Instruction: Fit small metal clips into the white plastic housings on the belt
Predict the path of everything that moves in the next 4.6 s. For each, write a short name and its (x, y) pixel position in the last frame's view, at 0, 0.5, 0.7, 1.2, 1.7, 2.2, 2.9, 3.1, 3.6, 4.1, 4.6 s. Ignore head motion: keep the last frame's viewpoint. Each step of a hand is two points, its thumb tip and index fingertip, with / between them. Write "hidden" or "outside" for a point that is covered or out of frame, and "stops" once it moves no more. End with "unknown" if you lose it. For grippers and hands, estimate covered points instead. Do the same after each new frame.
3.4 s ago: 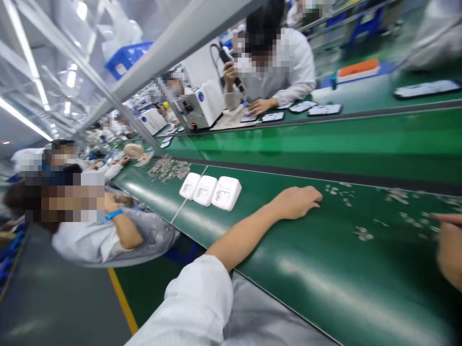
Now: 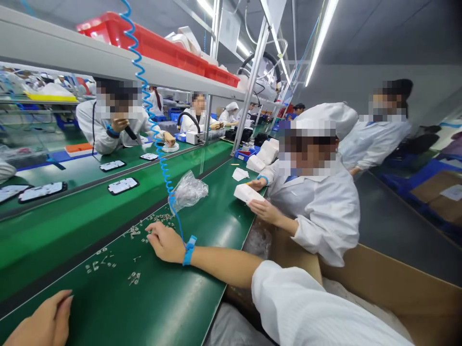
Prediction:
white plastic housing: (248, 194) (248, 194) (248, 194) (248, 194) (217, 216) (192, 254) (196, 268) (190, 268) (186, 279) (185, 280) (184, 275)
right hand: (148, 236)/(145, 229) (152, 234)/(145, 229) (150, 233)/(145, 238) (201, 220)/(190, 218) (226, 217)/(225, 221) (191, 236)/(189, 239) (194, 268)/(190, 272) (193, 257)/(190, 258) (184, 268)/(186, 269) (185, 265)/(185, 266) (189, 268)/(187, 272)

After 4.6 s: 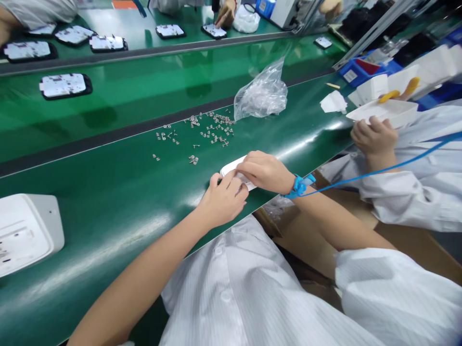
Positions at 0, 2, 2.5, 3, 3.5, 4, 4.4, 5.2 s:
white plastic housing: (237, 173) hidden (171, 226) (168, 226) (130, 234) outside outside outside
right hand: (241, 171)/(236, 173) (198, 164)/(198, 162) (199, 166)/(199, 159) (200, 168)/(198, 161) (200, 171)/(196, 169) (198, 171)/(198, 170) (199, 163)/(194, 162) (191, 159)/(193, 164)

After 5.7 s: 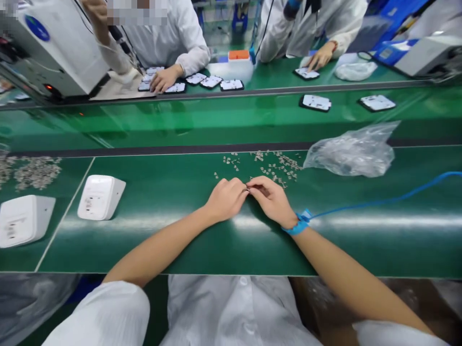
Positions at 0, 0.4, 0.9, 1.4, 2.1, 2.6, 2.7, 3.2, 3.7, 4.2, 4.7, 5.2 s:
small metal clip: (248, 187) (248, 189) (248, 187) (249, 190) (251, 196) (248, 201) (247, 201) (246, 205) hidden hidden hidden hidden
left hand: (246, 191)/(245, 193) (250, 194)/(245, 194) (255, 198)/(244, 190) (249, 193)/(246, 192) (250, 199)/(244, 206) (249, 200)/(237, 209) (249, 199)/(238, 208) (246, 190)/(244, 197) (237, 184)/(240, 183) (239, 188)/(241, 185) (248, 198)/(246, 196) (249, 195)/(254, 194)
right hand: (250, 188)/(246, 187) (252, 189)/(251, 191) (254, 189)/(252, 190) (255, 191)/(252, 192) (255, 199)/(260, 195) (257, 209)/(250, 213) (255, 208)/(248, 213) (252, 195)/(251, 194) (248, 205)/(247, 210) (254, 194)/(256, 194) (256, 193)/(255, 195) (251, 195)/(251, 195)

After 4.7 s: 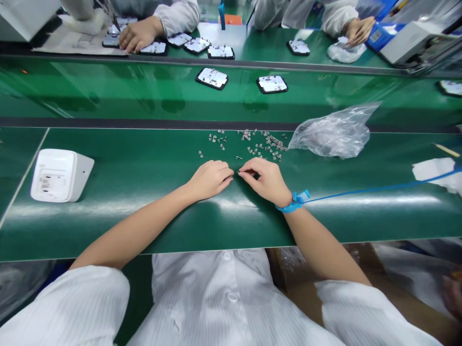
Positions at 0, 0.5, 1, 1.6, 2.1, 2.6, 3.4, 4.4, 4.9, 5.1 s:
left hand: (232, 178)/(231, 177) (234, 174)/(238, 173) (235, 180)/(232, 181) (226, 165)/(224, 166) (207, 165)/(218, 158) (197, 155)/(204, 152) (209, 163)/(212, 163) (196, 153)/(201, 148) (212, 163)/(212, 160) (220, 168)/(228, 166)
right hand: (240, 173)/(239, 174) (236, 174)/(236, 174) (237, 173)/(240, 173) (245, 171)/(246, 175) (241, 169)/(235, 162) (249, 163)/(244, 156) (244, 169)/(240, 164) (249, 166)/(243, 162) (250, 166)/(244, 162) (246, 167)/(242, 164)

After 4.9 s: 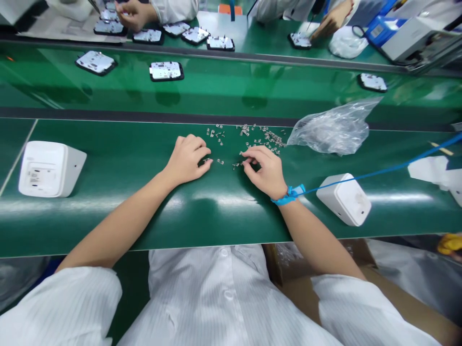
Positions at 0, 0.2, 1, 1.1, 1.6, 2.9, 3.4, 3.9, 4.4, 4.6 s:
white plastic housing: (344, 199) (344, 199) (344, 199) (344, 199) (344, 199) (256, 202) (254, 201) (259, 205) (255, 199) (258, 198)
left hand: (208, 158)/(209, 155) (217, 163)/(225, 161) (218, 163)/(223, 167) (218, 163)/(221, 167) (216, 160)/(214, 164) (246, 224)/(255, 206) (246, 223)/(252, 207) (248, 226)/(251, 211) stops
right hand: (247, 161)/(241, 157) (243, 162)/(239, 159) (236, 166)/(230, 162) (236, 167)/(230, 165) (257, 159)/(253, 155) (268, 187)/(266, 190) (267, 186)/(267, 190) (267, 184)/(270, 186) (271, 202)/(261, 196) (272, 202)/(261, 196)

